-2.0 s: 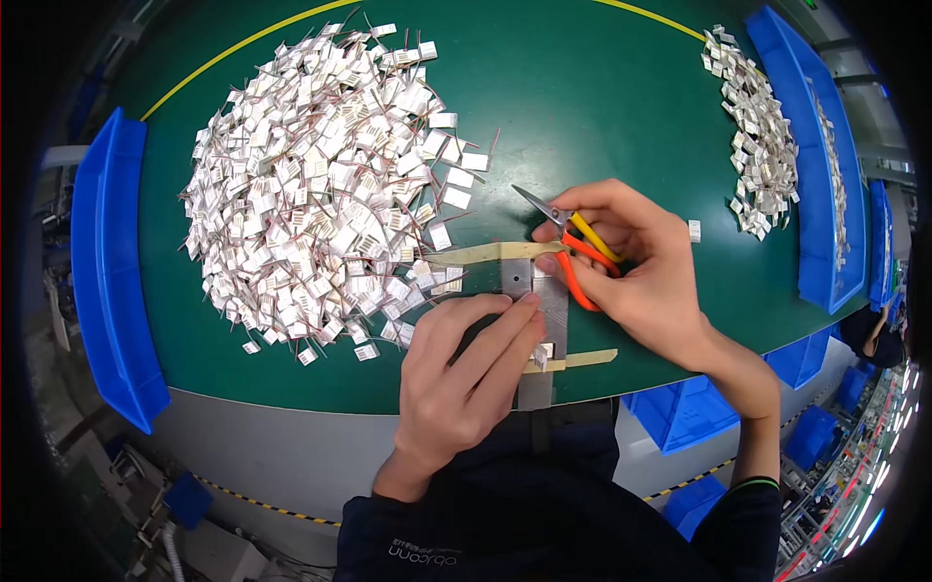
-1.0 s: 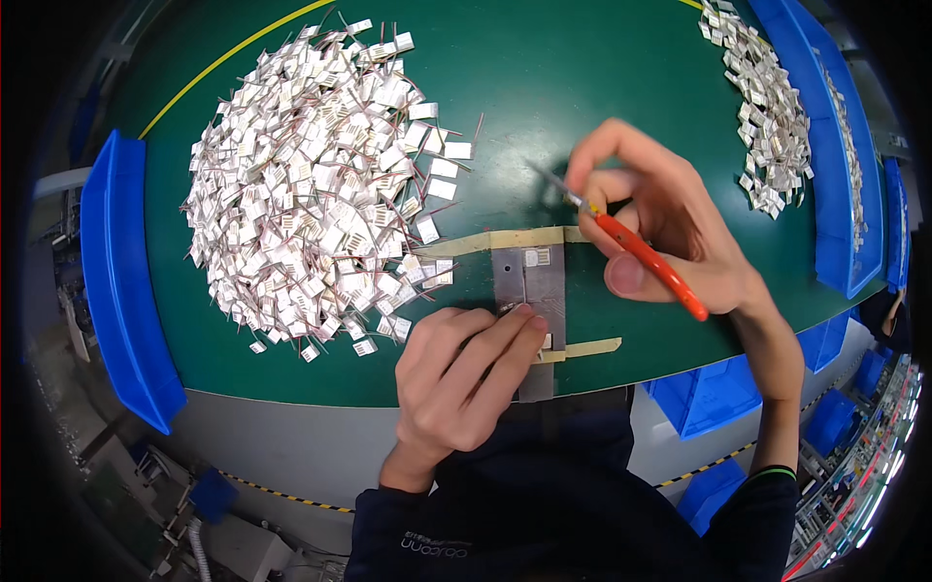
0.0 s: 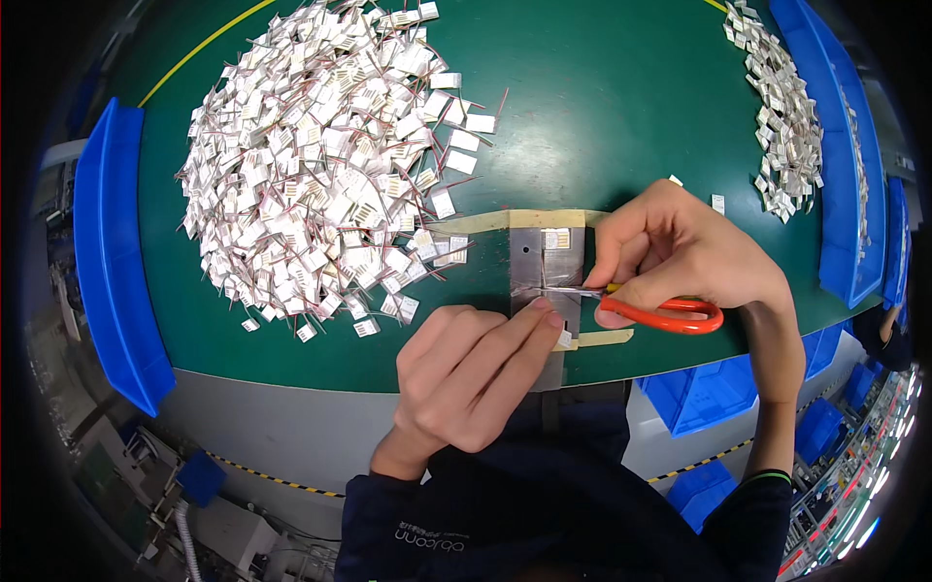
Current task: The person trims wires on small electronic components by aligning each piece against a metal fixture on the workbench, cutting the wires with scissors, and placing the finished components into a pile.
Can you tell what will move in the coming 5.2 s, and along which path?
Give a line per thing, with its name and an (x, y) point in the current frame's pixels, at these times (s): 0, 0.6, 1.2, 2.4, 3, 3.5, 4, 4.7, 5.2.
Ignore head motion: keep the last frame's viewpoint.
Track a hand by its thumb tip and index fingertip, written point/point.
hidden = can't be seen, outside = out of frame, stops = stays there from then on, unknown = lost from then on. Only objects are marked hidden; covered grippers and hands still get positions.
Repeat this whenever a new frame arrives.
orange and yellow scissors: (629, 301) (633, 299) (616, 262) (629, 286) (619, 303) (648, 347) (642, 350) (635, 349) (674, 289)
small white wired component: (564, 339) (566, 346) (554, 310) (569, 301) (562, 333) (562, 384) (555, 386) (552, 384) (526, 351)
left hand: (525, 354)/(541, 311) (527, 352)/(545, 320) (522, 317)/(542, 307) (550, 293)/(551, 273) (548, 309)/(541, 297) (554, 346)/(544, 346) (552, 346)/(540, 348) (546, 342)/(534, 346) (506, 329)/(488, 312)
right hand: (613, 302)/(602, 298) (620, 305)/(612, 292) (575, 318)/(581, 253) (585, 315)/(607, 238) (582, 331)/(596, 263) (635, 378)/(614, 323) (630, 370)/(620, 339) (622, 362)/(615, 339) (645, 305)/(643, 267)

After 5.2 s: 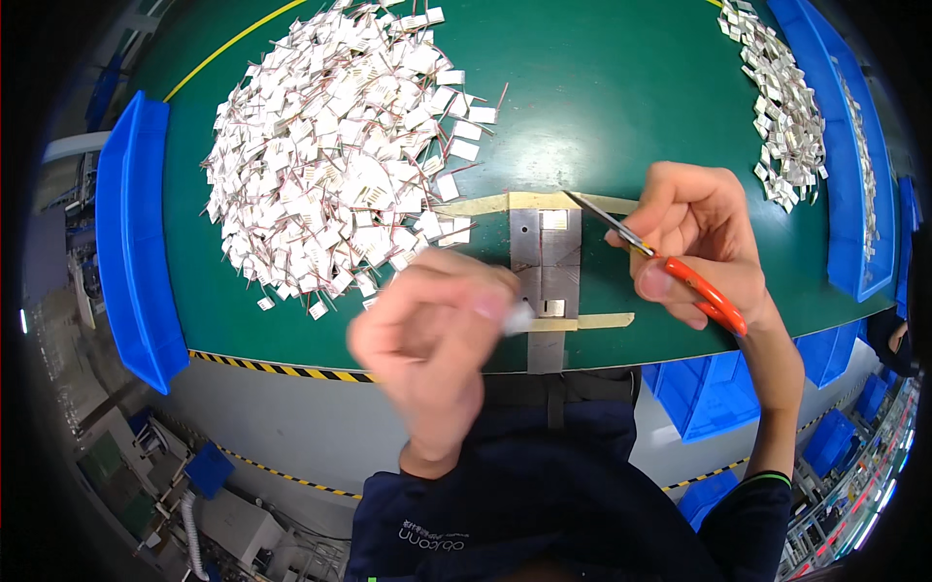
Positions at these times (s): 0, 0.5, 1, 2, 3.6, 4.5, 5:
orange and yellow scissors: (664, 262) (650, 246) (612, 241) (648, 233) (651, 315) stops
small white wired component: (553, 220) (555, 220) (575, 244) (589, 242) (578, 342) (574, 347) (576, 351)
left hand: (498, 295)/(482, 278) (533, 271)/(525, 246) (516, 258)/(514, 244) (570, 263)/(560, 234) (561, 311)/(552, 313) stops
right hand: (636, 278)/(633, 240) (632, 257)/(622, 228) (603, 252)/(598, 193) (604, 260)/(614, 186) (635, 339)/(626, 307) (643, 330)/(623, 304) (645, 332)/(623, 308)

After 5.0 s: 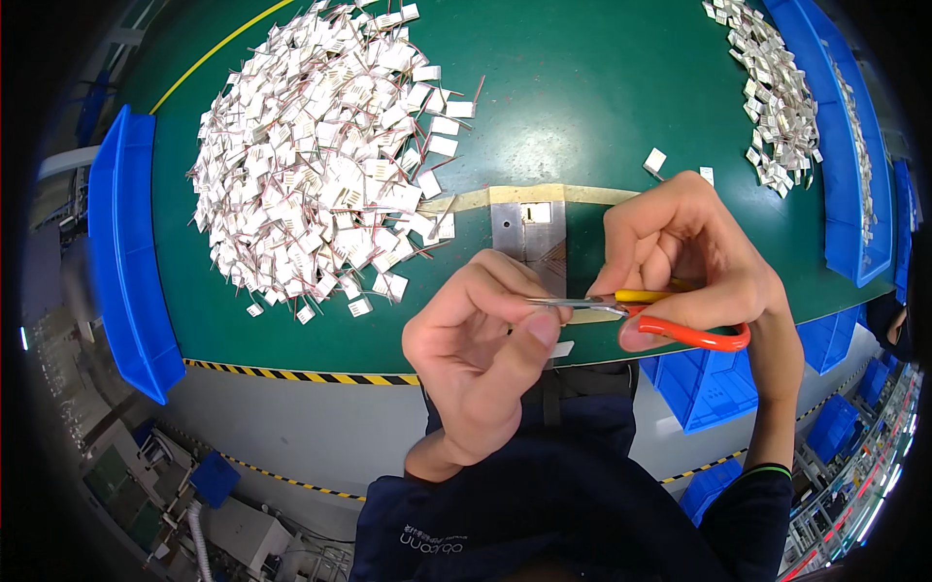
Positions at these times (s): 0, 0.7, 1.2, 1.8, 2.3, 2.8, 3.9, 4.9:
orange and yellow scissors: (639, 311) (640, 311) (637, 313) (732, 110) (684, 159) (666, 260) (569, 200) (561, 186)
small white wired component: (561, 349) (563, 348) (560, 347) (436, 270) hidden hidden hidden hidden
small white wired component: (655, 160) (655, 160) (655, 160) (655, 160) (655, 161) (592, 297) (531, 216) hidden
small white wired component: (706, 175) (706, 175) (706, 175) hidden hidden (576, 286) (574, 273) (542, 295)
left hand: (546, 315)/(536, 317) (550, 315)/(540, 317) (547, 314)/(538, 316) (416, 281)/(382, 257) (405, 296)/(380, 264) (536, 325)/(536, 289) (512, 278)/(524, 248) (518, 299)/(519, 262)
right hand: (636, 326)/(612, 302) (634, 334)/(616, 303) (626, 331)/(614, 306) (719, 84)/(700, 63) (655, 168)/(679, 126) (614, 285)/(647, 204) (552, 210)/(551, 173) (550, 207)/(544, 161)

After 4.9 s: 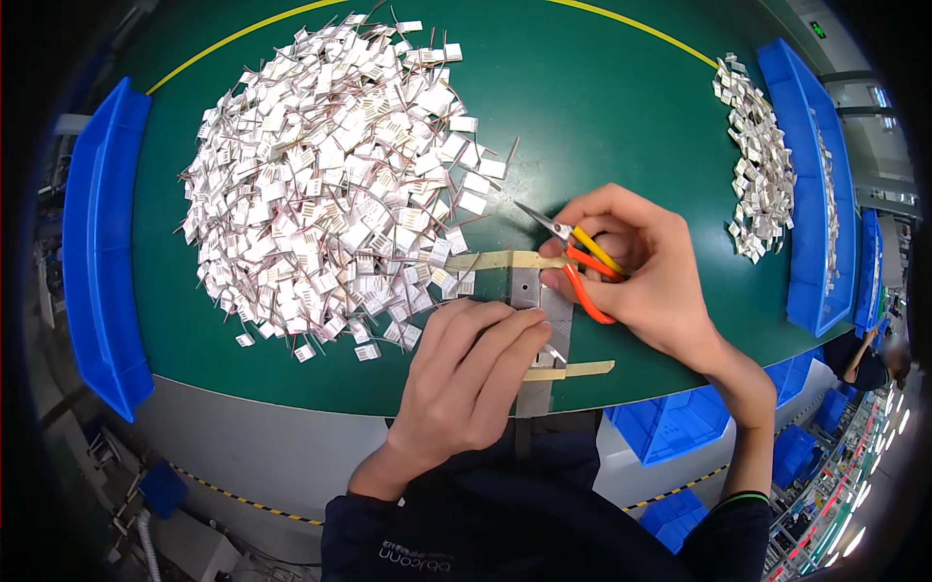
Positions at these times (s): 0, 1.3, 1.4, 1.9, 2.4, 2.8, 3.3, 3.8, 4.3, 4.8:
orange and yellow scissors: (575, 253) (614, 334) (615, 333) (616, 333) (615, 337) (612, 332) (593, 299) (620, 300) (596, 326) (603, 308)
small white wired component: (555, 354) (553, 365) (554, 364) (554, 361) (556, 362) (558, 364) (545, 331) (565, 307) (563, 334) (559, 330)
left hand: (526, 353)/(532, 321) (528, 359)/(529, 349) (527, 360)/(529, 350) (527, 359)/(529, 349) (529, 358)/(531, 351) (532, 358)/(531, 354) (520, 343)/(537, 335) (545, 323)/(539, 301) (536, 325)/(531, 325) (526, 324)/(520, 304)
right hand: (562, 272)/(562, 229) (597, 338)/(584, 324) (602, 334)/(595, 330) (599, 337)/(600, 333) (589, 341)/(594, 333) (603, 341)/(599, 327) (561, 343)/(567, 278) (580, 332)/(594, 260) (570, 337)/(578, 288) (565, 342)/(580, 277)

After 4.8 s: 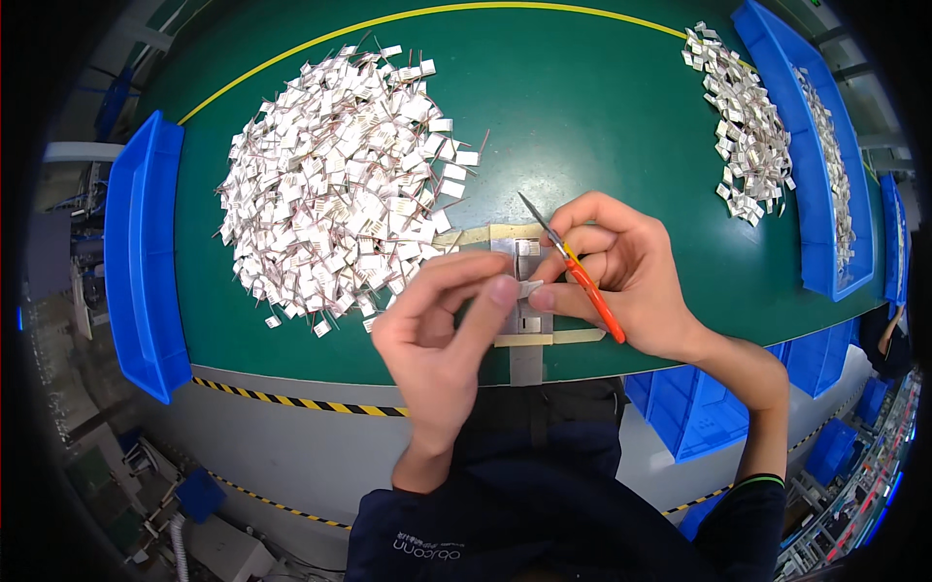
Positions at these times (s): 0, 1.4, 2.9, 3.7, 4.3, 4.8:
orange and yellow scissors: (575, 269) (574, 299) (592, 337) (599, 282) (640, 151) (758, 154)
small white wired component: (530, 290) (528, 309) hidden (514, 357) hidden hidden
right hand: (541, 304)/(549, 242) (542, 321)/(544, 259) (586, 356)/(570, 330) (579, 292)/(562, 258) (619, 146)/(630, 111) (759, 145)/(768, 123)

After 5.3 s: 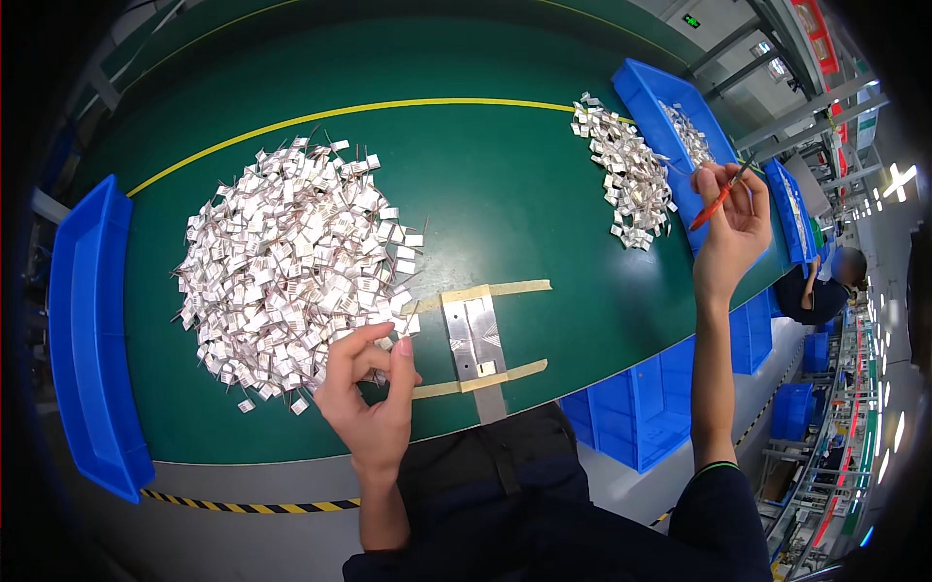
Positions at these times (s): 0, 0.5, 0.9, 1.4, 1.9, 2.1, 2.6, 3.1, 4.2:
orange and yellow scissors: (719, 196) (550, 323) (512, 309) (507, 283) (545, 222) (518, 250) (509, 273) (510, 298) (519, 292)
wire-joined pair of white components: hidden (518, 370) (481, 334) (484, 277) (487, 223) stops
left hand: (401, 345)/(388, 331) (505, 387)/(500, 359) (480, 353)/(475, 344) (461, 348)/(462, 330) (463, 342)/(454, 327) (461, 345)/(455, 334) (442, 337)/(436, 328) (446, 342)/(440, 333) (473, 321)/(465, 307)
right hand: (707, 176)/(727, 167) (535, 348)/(521, 312) (498, 323)/(493, 299) (497, 302)/(489, 268) (520, 226)/(529, 192) (505, 261)/(501, 227) (499, 294)/(492, 254) (492, 316)/(490, 277) (501, 319)/(495, 279)

